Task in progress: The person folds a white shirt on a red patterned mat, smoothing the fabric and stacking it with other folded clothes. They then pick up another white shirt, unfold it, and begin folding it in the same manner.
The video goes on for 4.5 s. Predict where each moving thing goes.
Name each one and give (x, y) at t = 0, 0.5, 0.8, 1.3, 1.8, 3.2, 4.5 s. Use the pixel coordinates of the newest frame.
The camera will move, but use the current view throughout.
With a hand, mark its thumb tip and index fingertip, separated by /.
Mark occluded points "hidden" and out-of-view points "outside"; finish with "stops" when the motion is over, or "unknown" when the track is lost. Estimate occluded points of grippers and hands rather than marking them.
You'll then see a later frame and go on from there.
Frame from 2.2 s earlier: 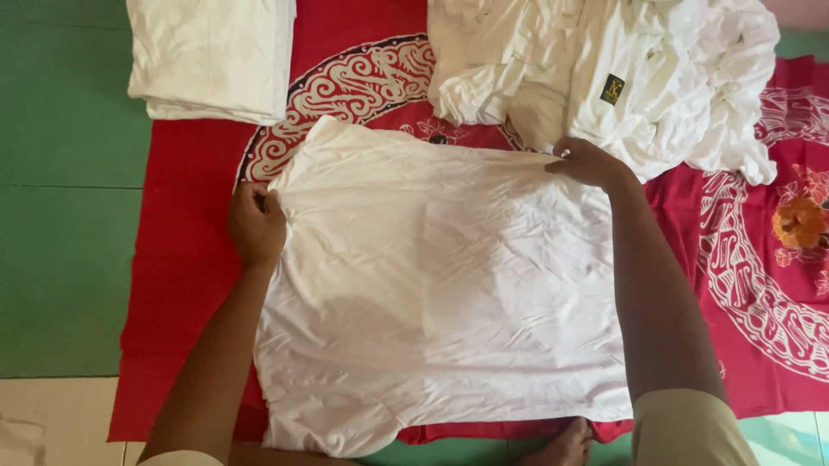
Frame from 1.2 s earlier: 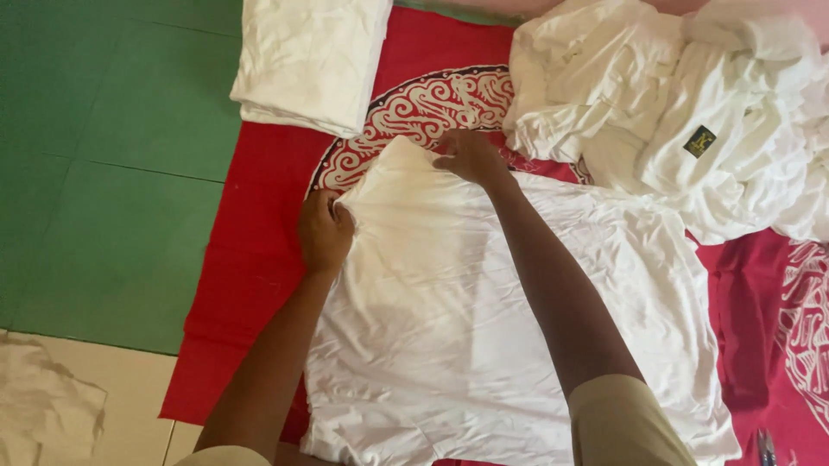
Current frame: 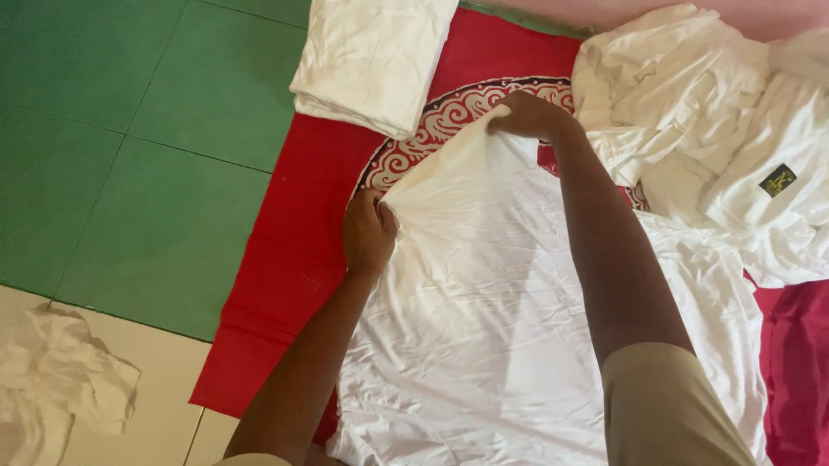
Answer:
white T-shirt: (525, 337) (529, 333) (526, 333) (528, 325) (541, 321) (537, 311) (577, 376)
left hand: (381, 204)/(381, 197) (379, 203)/(381, 195) (383, 202)/(383, 199) (379, 198)/(380, 197) (391, 206)/(397, 197) (386, 201)/(398, 186) outside/(424, 411)
right hand: (485, 130)/(488, 115) (516, 91)/(510, 82) (475, 98)/(463, 84) (479, 88)/(480, 68) (478, 260)/(504, 217) (768, 247)/(778, 242) outside

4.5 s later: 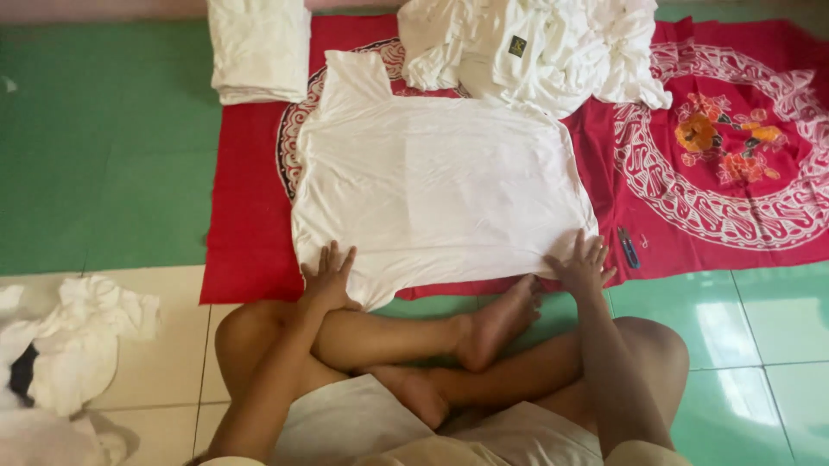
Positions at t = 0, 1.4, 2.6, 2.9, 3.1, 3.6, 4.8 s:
white T-shirt: (434, 192) (419, 184) (425, 152) (424, 155) (420, 153) (419, 156) (423, 161)
left hand: (361, 310)/(351, 248) (297, 241)/(306, 225) (304, 207)/(297, 206) (293, 203)/(291, 205) (285, 206)/(282, 203) (293, 211)/(291, 208) (287, 212)/(291, 216)
right hand: (543, 258)/(582, 231) (597, 238)/(593, 223) (562, 190)/(573, 197) (569, 196)/(579, 192) (576, 189)/(579, 189) (573, 203)/(574, 195) (572, 204)/(576, 207)

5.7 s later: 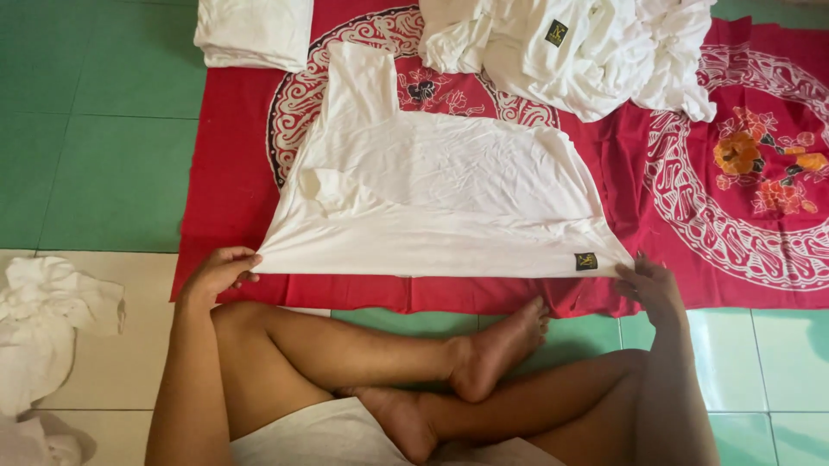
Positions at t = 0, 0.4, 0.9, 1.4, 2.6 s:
left hand: (260, 257)/(260, 260) (263, 260)/(265, 257) (349, 241)/(347, 224) (367, 258)/(341, 204) (436, 237)/(437, 206)
right hand: (619, 266)/(620, 266) (601, 269)/(617, 261) (598, 231)/(594, 210) (593, 214)/(594, 208) (604, 224)/(618, 210)

